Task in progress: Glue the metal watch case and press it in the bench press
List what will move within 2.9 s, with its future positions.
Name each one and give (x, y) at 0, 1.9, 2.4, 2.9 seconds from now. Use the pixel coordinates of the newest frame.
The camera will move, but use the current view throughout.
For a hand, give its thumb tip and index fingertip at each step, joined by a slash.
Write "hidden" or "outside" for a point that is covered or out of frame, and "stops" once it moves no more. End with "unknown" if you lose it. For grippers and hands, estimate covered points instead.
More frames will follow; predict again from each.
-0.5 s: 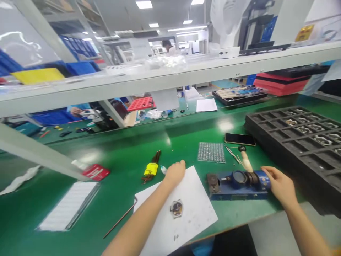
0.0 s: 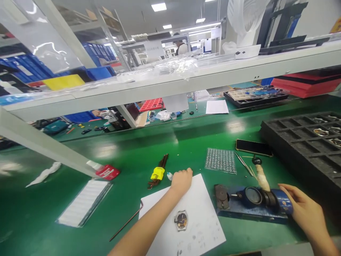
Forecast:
left hand: (191, 178)/(188, 175) (190, 171)/(187, 170) (193, 175)/(191, 171) (193, 174)/(191, 173)

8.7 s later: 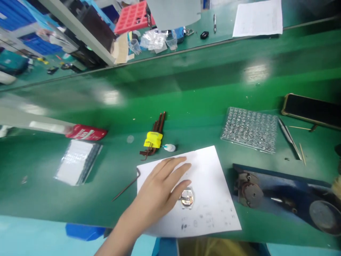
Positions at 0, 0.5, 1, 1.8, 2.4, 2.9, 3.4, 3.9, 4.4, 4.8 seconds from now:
metal watch case: (187, 198) (188, 202) outside (197, 238) (180, 231) (160, 244) (187, 238) (196, 232) stops
glue syringe with teal tip: (169, 148) (169, 148) (169, 148) (169, 148) (169, 148) (181, 181) outside (234, 245) (230, 248) (228, 248)
left hand: (186, 180)/(191, 168) (188, 208)/(191, 188) outside/(201, 235) (184, 254)/(200, 211) (177, 247)/(183, 211) (145, 254)/(168, 213) outside/(190, 217) (209, 252)/(202, 218) (207, 251)/(201, 219) (207, 254)/(201, 219)

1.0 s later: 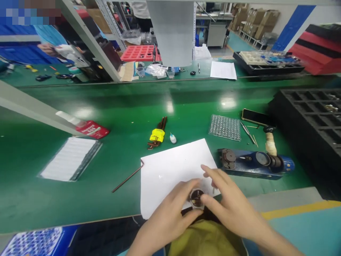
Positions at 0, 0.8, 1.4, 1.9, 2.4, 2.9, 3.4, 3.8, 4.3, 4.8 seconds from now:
metal watch case: (197, 198) (198, 188) (186, 184) (171, 199) (190, 194) (195, 195) stops
glue syringe with teal tip: (173, 139) (173, 139) (173, 139) (186, 151) (211, 174) (222, 184) (220, 186) stops
left hand: (195, 207)/(201, 182) (191, 193)/(198, 177) (186, 191)/(186, 177) (163, 198)/(172, 185) (202, 203)/(191, 185) (206, 204)/(199, 187) stops
right hand: (203, 196)/(199, 175) (205, 183)/(203, 180) (197, 198)/(184, 191) unknown

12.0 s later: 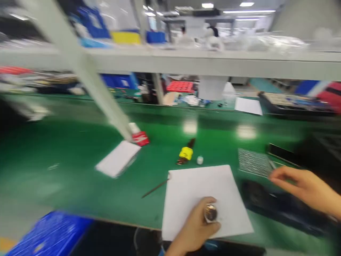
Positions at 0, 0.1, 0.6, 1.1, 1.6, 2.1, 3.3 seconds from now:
metal watch case: (210, 213) (211, 211) (212, 210) (212, 209) (217, 201) (241, 186) (258, 186)
left hand: (222, 229)/(216, 203) (219, 223)/(216, 201) (220, 217)/(215, 200) (221, 219)/(216, 201) (225, 203)/(219, 196) (240, 193)/(241, 184) (254, 191)/(262, 188)
right hand: (269, 176)/(269, 180) (284, 189)/(283, 193) (274, 190)/(263, 187) (275, 191)/(260, 185) (317, 215)/(305, 202) outside outside

